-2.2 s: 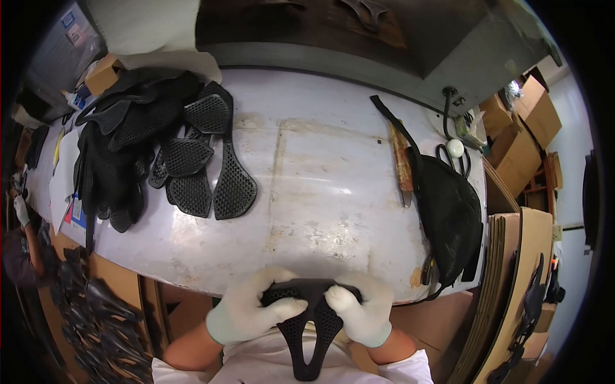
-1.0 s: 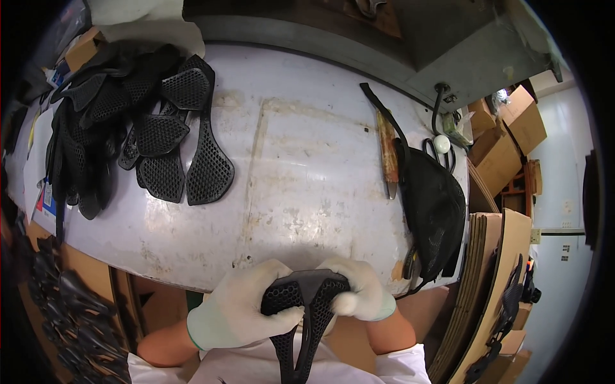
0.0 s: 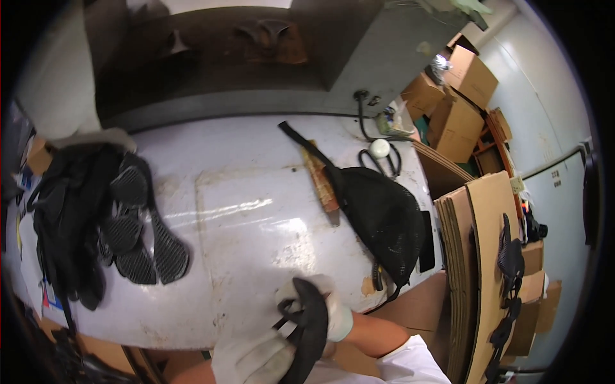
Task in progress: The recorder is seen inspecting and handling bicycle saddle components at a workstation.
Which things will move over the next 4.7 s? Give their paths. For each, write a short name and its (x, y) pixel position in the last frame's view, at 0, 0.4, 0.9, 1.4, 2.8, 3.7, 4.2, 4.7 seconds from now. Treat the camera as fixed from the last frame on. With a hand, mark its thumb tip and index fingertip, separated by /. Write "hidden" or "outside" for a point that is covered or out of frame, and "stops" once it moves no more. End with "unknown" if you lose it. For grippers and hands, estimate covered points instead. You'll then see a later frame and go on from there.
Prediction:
black saddle with honeycomb padding: (307, 326) (209, 294) (515, 252) (511, 262) stops
black honeycomb saddle pad: (163, 245) (163, 245) (174, 235) (188, 225) (230, 242) stops
smooth black saddle base: hidden hidden hidden hidden (287, 31) (212, 70) (226, 110) (257, 173)
smooth black saddle base: (106, 373) (106, 373) (106, 373) (106, 373) (106, 373) (106, 373) (101, 372) (93, 367)
left hand: (292, 368)/(291, 352) (222, 326)/(202, 294) unknown
right hand: (296, 314)/(279, 304) (258, 314)/(268, 291) (510, 263)/(503, 258) (310, 282)/(316, 221) (336, 42)/(311, 45) (243, 61)/(237, 62) (277, 103)/(257, 103) (326, 180)/(294, 164)

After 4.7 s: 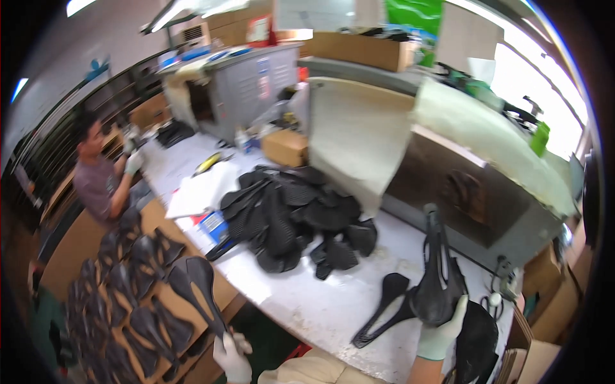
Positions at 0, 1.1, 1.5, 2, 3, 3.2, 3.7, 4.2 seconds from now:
black honeycomb saddle pad: (386, 307) (389, 311) (333, 305) (422, 357) (379, 356) (380, 356) (372, 362) (372, 368)
smooth black saddle base: (437, 278) (433, 347) (382, 359) (410, 334) (389, 352) (391, 351) (381, 358) (380, 365)
smooth black saddle base: (197, 288) (423, 168) (423, 168) (423, 168) hidden hidden hidden hidden
left hand: (225, 333)/(230, 330) (387, 303)/(395, 300) (332, 306)/(343, 290) (412, 363)/(420, 343) (378, 350)/(393, 326) (381, 353)/(394, 331) (369, 361)/(383, 334) (381, 346)/(399, 327)
right hand: (468, 298)/(457, 283) (442, 373)/(435, 366) outside (400, 363)/(436, 342) (389, 362)/(405, 341) (390, 365)/(405, 341) (381, 366)/(400, 343) (385, 383)/(398, 358)

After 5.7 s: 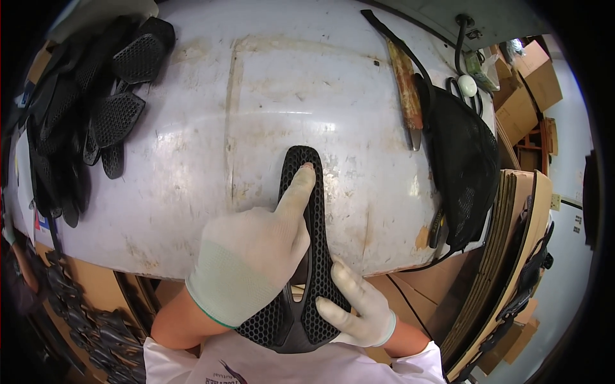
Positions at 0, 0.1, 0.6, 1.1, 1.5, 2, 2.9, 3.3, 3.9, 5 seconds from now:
black honeycomb saddle pad: (306, 269) (306, 268) (302, 265) (282, 264) (290, 268) (290, 265) (288, 262) (284, 313) (274, 318) (262, 347)
smooth black saddle base: (300, 278) (300, 274) (300, 269) (287, 281) (295, 277) (293, 275) (290, 270) (286, 321) (275, 327) (251, 328)
left hand: (285, 223)/(302, 173) (284, 225)/(301, 175) (286, 279)/(291, 218) (230, 350)/(245, 278) (265, 351)/(268, 303) (268, 350)/(274, 301) (259, 299)/(258, 252) (288, 300)/(281, 261) (276, 338)/(278, 301) (256, 339)/(263, 329)
right hand: (319, 323)/(309, 303) (325, 319)/(312, 300) (326, 327)/(320, 299) (321, 332)/(320, 298) (322, 328)/(320, 297) (331, 314)/(315, 297) (323, 317)/(311, 297) (330, 356)/(316, 320) (282, 341)/(273, 287) (269, 374)/(291, 351)

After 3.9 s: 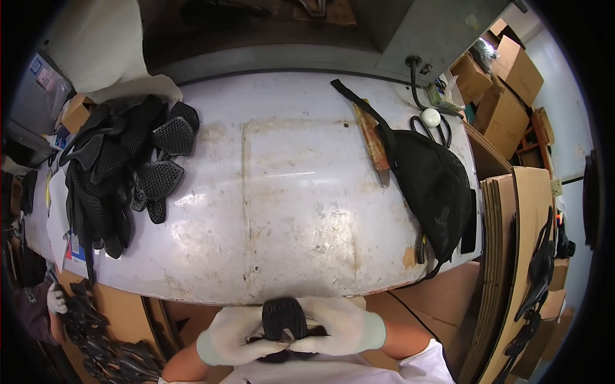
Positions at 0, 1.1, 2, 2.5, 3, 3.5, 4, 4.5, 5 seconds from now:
black honeycomb saddle pad: (283, 328) (274, 354) (250, 344) (261, 338) (255, 339) (261, 336) (257, 328) (258, 316) (252, 310)
smooth black saddle base: (284, 336) (265, 338) (251, 331) (261, 324) (257, 322) (254, 303) (248, 297) (249, 288) (251, 283)
left hand: (285, 344)/(287, 316) (270, 351)/(275, 339) (165, 356)/(152, 322) (185, 354)/(217, 331) (214, 358)/(224, 329) (254, 367)/(242, 328) (271, 336)/(237, 329) (256, 318)/(218, 310) (250, 314)/(212, 303)
right hand: (291, 347)/(283, 305) (279, 375)/(299, 357) (297, 357)/(316, 334) (345, 343)/(340, 318) (318, 351)/(324, 317) (291, 334)/(313, 307) (281, 335)/(311, 310) (288, 320)/(304, 295) (291, 317)/(305, 296)

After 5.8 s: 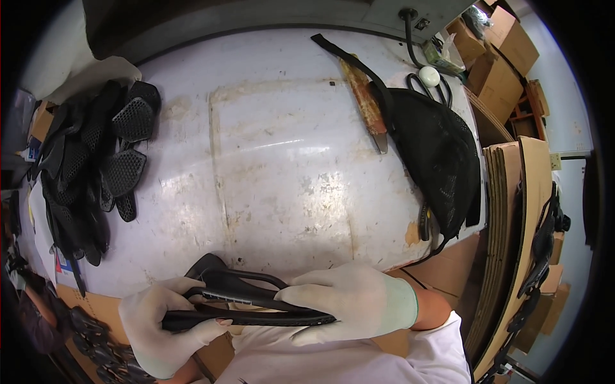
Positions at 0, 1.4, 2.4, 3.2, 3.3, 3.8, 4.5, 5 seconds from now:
black honeycomb saddle pad: (240, 319) (223, 317) (223, 318) (225, 317) (223, 316) (221, 318) (223, 311) (227, 303)
smooth black saddle base: (234, 286) (221, 279) (219, 280) (222, 278) (221, 278) (220, 278) (223, 274) (223, 270)
left hand: (232, 323)/(185, 307) (196, 335)/(200, 309) (211, 329)/(199, 312) (216, 328)/(198, 317) (213, 327)/(193, 314) (216, 328)/(193, 318) (217, 328)/(203, 303) (189, 328)/(208, 294)
right hand: (295, 336)/(286, 293) (261, 323)/(292, 290) (253, 326)/(286, 291) (249, 322)/(282, 291) (248, 323)/(281, 289) (246, 324)/(276, 287) (250, 320)/(281, 280) (260, 313)/(288, 268)

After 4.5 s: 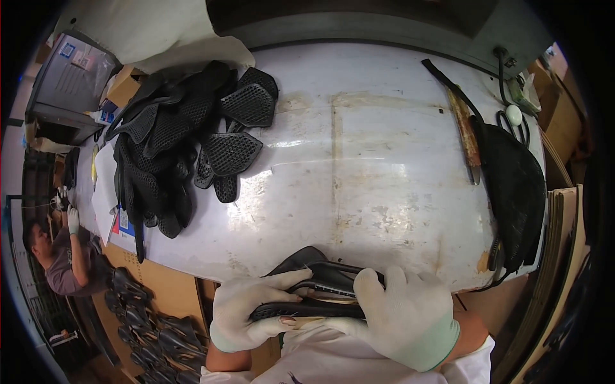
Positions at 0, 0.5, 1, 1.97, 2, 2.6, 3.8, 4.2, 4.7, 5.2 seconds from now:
black honeycomb saddle pad: (312, 310) (320, 303) (319, 304) (346, 241) (344, 243) (332, 237) (310, 232) (312, 241) (307, 233) (320, 235)
smooth black saddle base: (320, 275) (323, 271) (321, 271) (350, 267) (348, 266) (337, 257) (315, 248) (317, 257) (313, 251) (322, 256)
left hand: (306, 327)/(292, 300) (284, 325)/(302, 292) (319, 321)/(291, 301) (348, 325)/(323, 228) (348, 324)/(327, 229) (355, 311)/(301, 215) (344, 309)/(264, 201) (328, 311)/(267, 202) (343, 307)/(271, 206) (344, 315)/(297, 230)
right hand: (334, 321)/(375, 287) (344, 316)/(383, 276) (339, 315)/(380, 277) (389, 282)/(361, 245) (385, 285)/(359, 249) (405, 268)/(359, 250) (404, 322)/(353, 250) (424, 297)/(350, 250) (408, 312)/(356, 256) (366, 298)/(334, 271)

